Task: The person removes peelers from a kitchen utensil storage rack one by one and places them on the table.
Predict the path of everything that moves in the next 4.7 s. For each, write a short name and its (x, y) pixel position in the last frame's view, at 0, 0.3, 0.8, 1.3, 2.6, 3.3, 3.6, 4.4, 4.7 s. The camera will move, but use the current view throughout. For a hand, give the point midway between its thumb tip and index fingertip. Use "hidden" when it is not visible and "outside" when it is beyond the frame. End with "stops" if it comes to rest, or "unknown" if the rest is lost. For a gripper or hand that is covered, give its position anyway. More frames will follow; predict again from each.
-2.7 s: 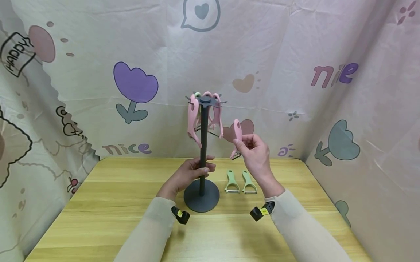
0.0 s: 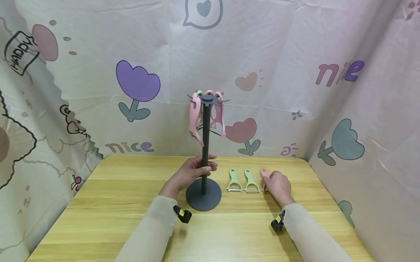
right hand: (263, 179) (264, 180) (264, 183) (264, 183) (264, 183) (264, 183) (264, 184) (262, 178) (258, 164)

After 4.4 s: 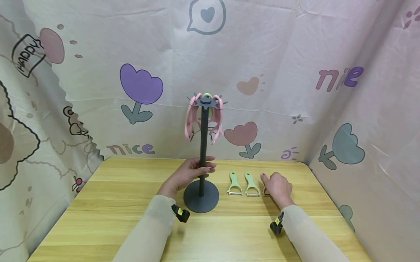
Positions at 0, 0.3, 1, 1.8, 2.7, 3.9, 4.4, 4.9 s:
pink peeler: (220, 121) (220, 121) (220, 121) (220, 120) (222, 121) (232, 125) (234, 130) (243, 139)
right hand: (263, 181) (259, 167) (238, 141) (214, 122) (216, 122) (227, 126) (230, 131) (239, 141)

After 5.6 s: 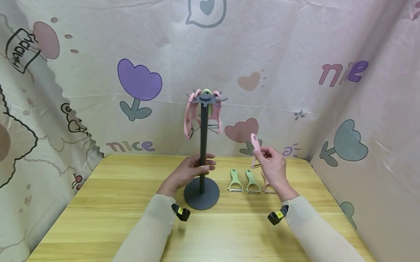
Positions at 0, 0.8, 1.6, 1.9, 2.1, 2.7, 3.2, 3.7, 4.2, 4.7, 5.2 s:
pink peeler: (257, 150) (268, 159) (281, 176) (283, 179) (283, 179) (284, 181) (284, 182) (285, 182) (284, 182) (287, 183) (290, 184)
right hand: (253, 151) (264, 160) (279, 176) (282, 180) (282, 181) (283, 183) (282, 185) (282, 185) (282, 183) (279, 170) (260, 162)

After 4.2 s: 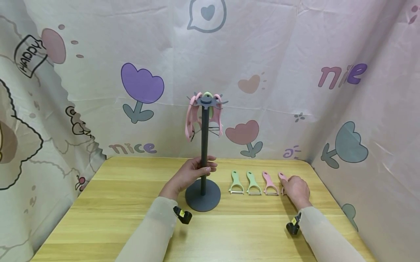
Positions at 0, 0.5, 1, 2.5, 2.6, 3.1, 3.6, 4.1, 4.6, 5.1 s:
left hand: (209, 165) (209, 164) (209, 166) (201, 181) stops
right hand: (283, 184) (279, 172) (260, 163) (194, 158) stops

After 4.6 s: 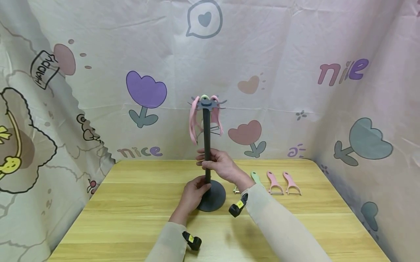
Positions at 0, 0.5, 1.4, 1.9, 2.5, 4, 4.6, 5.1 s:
left hand: (206, 181) (205, 182) (205, 182) (196, 180) (183, 171) (174, 134) (187, 122) (189, 125)

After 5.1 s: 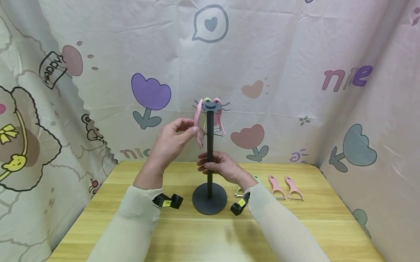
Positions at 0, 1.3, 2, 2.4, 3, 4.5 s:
pink peeler: (197, 124) (178, 122) (174, 149) (179, 166) (183, 179) (183, 185)
left hand: (192, 126) (175, 123) (168, 152) (174, 168) (177, 181) (178, 186)

